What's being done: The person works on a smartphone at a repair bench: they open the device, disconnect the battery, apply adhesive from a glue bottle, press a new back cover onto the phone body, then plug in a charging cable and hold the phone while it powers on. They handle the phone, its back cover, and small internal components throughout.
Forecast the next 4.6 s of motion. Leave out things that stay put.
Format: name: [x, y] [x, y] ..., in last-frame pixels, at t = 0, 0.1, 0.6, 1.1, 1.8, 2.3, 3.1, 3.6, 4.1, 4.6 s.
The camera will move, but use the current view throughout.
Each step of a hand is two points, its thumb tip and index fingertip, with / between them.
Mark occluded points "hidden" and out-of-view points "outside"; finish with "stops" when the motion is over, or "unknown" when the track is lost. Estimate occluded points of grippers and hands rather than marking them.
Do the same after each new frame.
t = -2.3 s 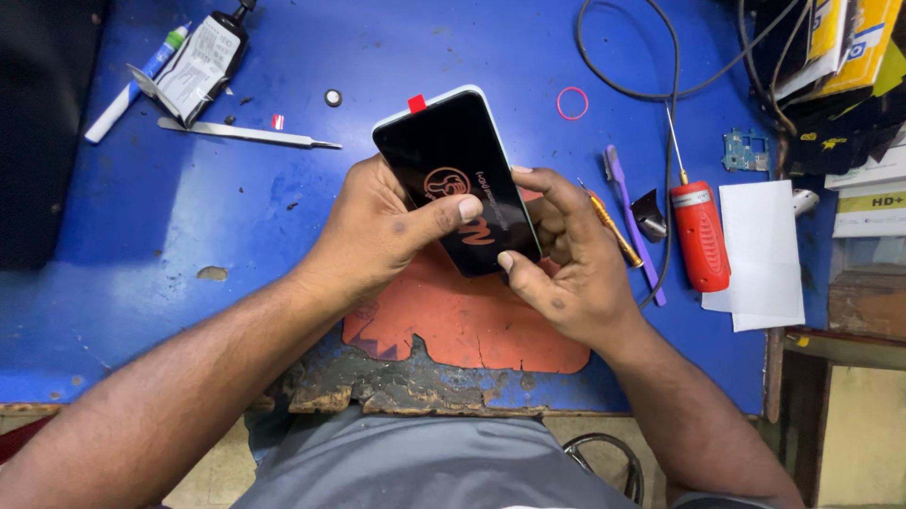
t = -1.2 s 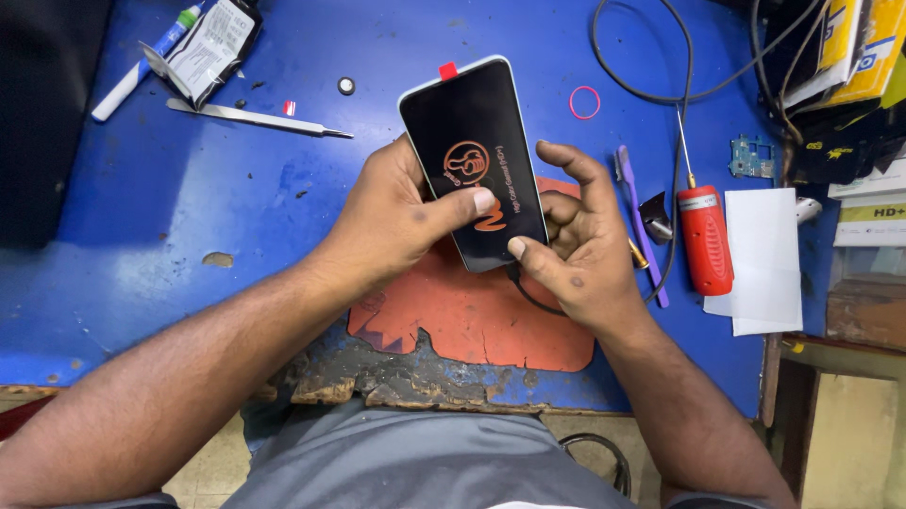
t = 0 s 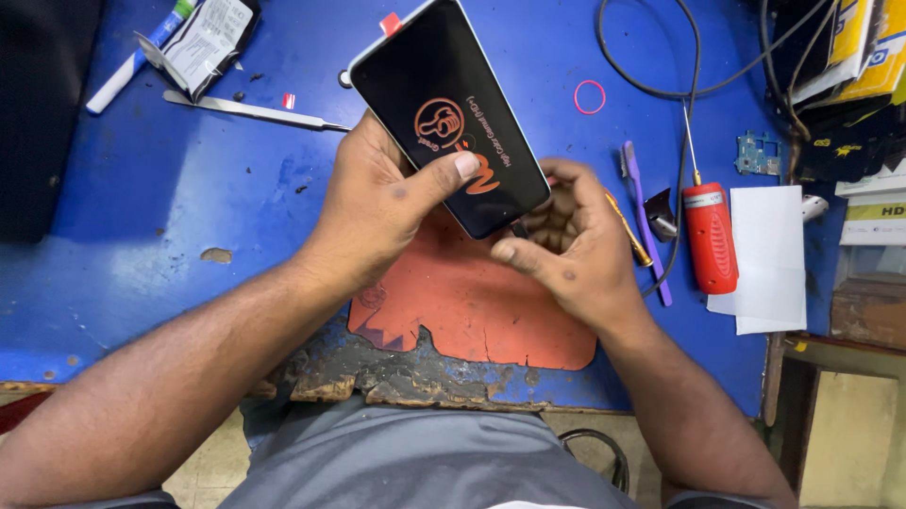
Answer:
smartphone with orange logo on screen film: [447, 119] [462, 135] [476, 143] [470, 141] [503, 193] [492, 175] [467, 125] [479, 148] [498, 182] [483, 156]
red rubber band: [589, 96] [589, 96] [589, 96] [589, 96] [592, 125] [595, 150] [497, 121] [508, 147] [520, 178] [508, 150]
black charging cable: [678, 212] [679, 214] [573, 322] stops
left hand: [467, 159]/[458, 119] [479, 173]/[473, 133] [490, 188]/[489, 149] [482, 180]/[479, 137] [498, 227]/[509, 208] [494, 210]/[502, 194] [479, 162]/[484, 127] [482, 181]/[491, 147] [502, 205]/[514, 176] [477, 173]/[477, 130]
right hand: [500, 247]/[530, 172] [482, 261]/[538, 163] [495, 240]/[562, 143] [609, 118]/[603, 103] [555, 160]/[545, 155] [678, 131]/[652, 153] [524, 244]/[510, 206] [543, 201]/[537, 194] [586, 174]/[595, 116] [509, 221]/[508, 185]

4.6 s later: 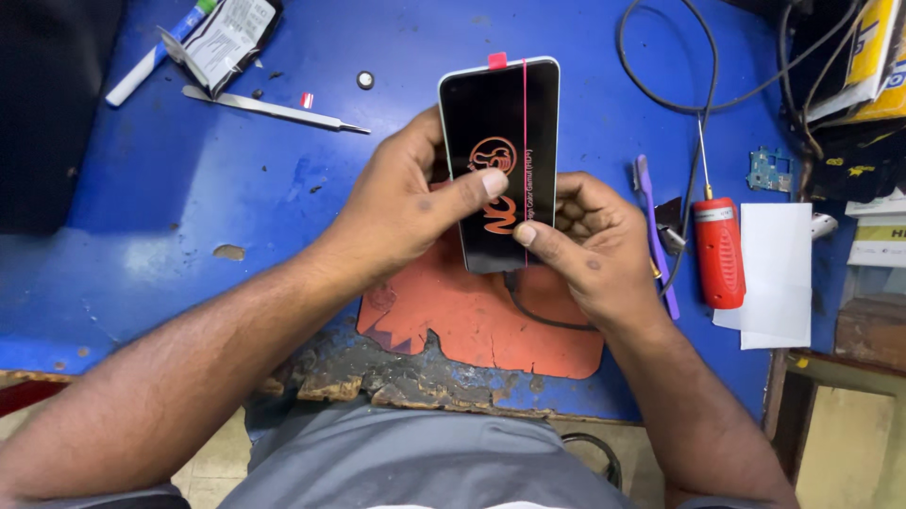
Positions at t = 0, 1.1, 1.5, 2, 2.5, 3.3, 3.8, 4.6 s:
smartphone with orange logo on screen film: [500, 164] [493, 155] [486, 144] [491, 136] [493, 134] [489, 134] [449, 107] [472, 130]
red rubber band: [525, 160] [517, 152] [513, 140] [521, 128] [524, 126] [517, 128] [474, 97] [489, 117]
black charging cable: [566, 325] [566, 325] [566, 325] [566, 325] [566, 325] [566, 325] [524, 216] [544, 224]
left hand: [494, 180]/[495, 137] [486, 169]/[489, 137] [476, 141]/[485, 112] [469, 148]/[488, 105] [469, 166]/[488, 101] [489, 180]/[489, 120] [457, 137]/[447, 113] [464, 135]/[466, 111]
right hand: [522, 229]/[523, 193] [534, 214]/[565, 143] [553, 200]/[517, 160] [525, 245]/[527, 153] [514, 244]/[530, 151] [515, 243]/[530, 150] [515, 230]/[531, 196] [522, 239]/[543, 221]

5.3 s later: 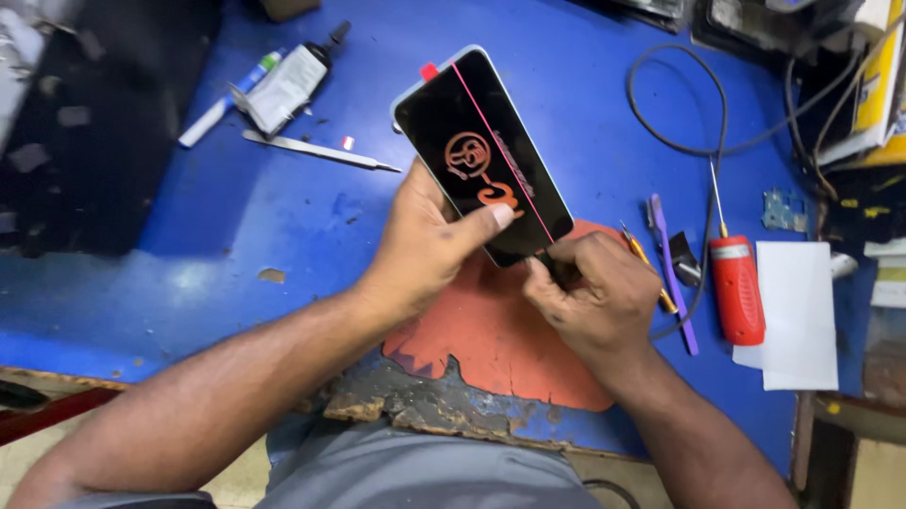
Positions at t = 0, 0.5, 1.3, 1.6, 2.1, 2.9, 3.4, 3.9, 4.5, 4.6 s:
smartphone with orange logo on screen film: [483, 156] [460, 135] [463, 142] [460, 144] [463, 149] [507, 182] [500, 224] [501, 217] stops
red rubber band: [504, 153] [477, 128] [475, 132] [473, 132] [475, 139] [526, 168] [505, 209] [504, 208] [508, 194] [508, 194]
black charging cable: [546, 260] [562, 257] [549, 234] [552, 232] [547, 235] [576, 305] stops
left hand: [504, 209]/[486, 148] [486, 187]/[461, 130] [479, 176]/[462, 134] [482, 183]/[455, 139] [491, 195]/[466, 151] [516, 231]/[511, 180] [487, 192]/[498, 138] [475, 168]/[480, 140] [473, 159]/[476, 132] [476, 157]/[479, 133]
right hand: [535, 258]/[555, 260] [546, 254]/[560, 251] [549, 250]/[563, 256] [549, 244]/[563, 257] [540, 245]/[555, 256] [549, 255]/[546, 220] [558, 279]/[546, 225] [570, 271]/[563, 213] [623, 253]/[568, 202] [605, 248]/[567, 206]

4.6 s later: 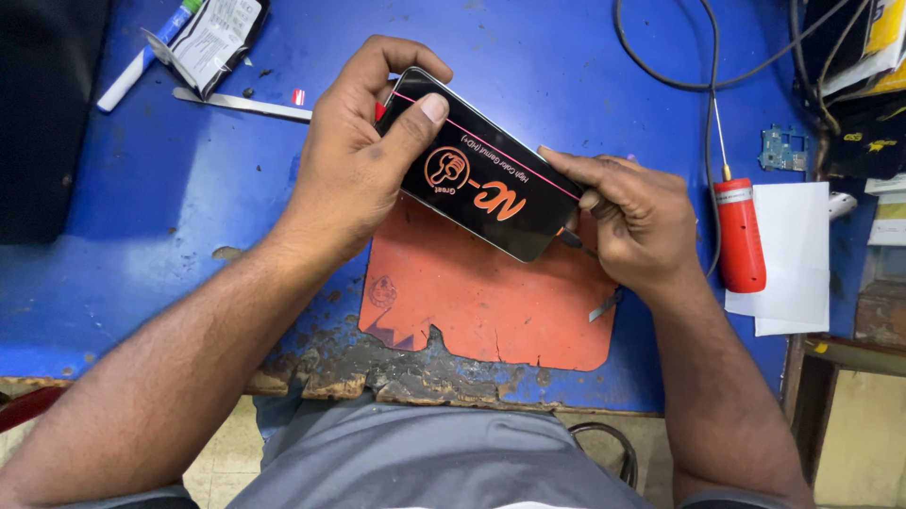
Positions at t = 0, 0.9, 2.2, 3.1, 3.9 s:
smartphone with orange logo on screen film: [478, 167] [482, 173] [509, 221] [504, 214] [521, 195]
red rubber band: [486, 147] [446, 110] [375, 101] stops
left hand: [444, 105]/[445, 75] [444, 102]/[448, 81] [443, 199]/[418, 193] [444, 189]/[419, 193] [470, 187]/[476, 163]
right hand: [593, 201]/[551, 157] [561, 231]/[539, 151] [551, 240]/[531, 199] [497, 280]/[529, 173] [518, 228]/[548, 149]

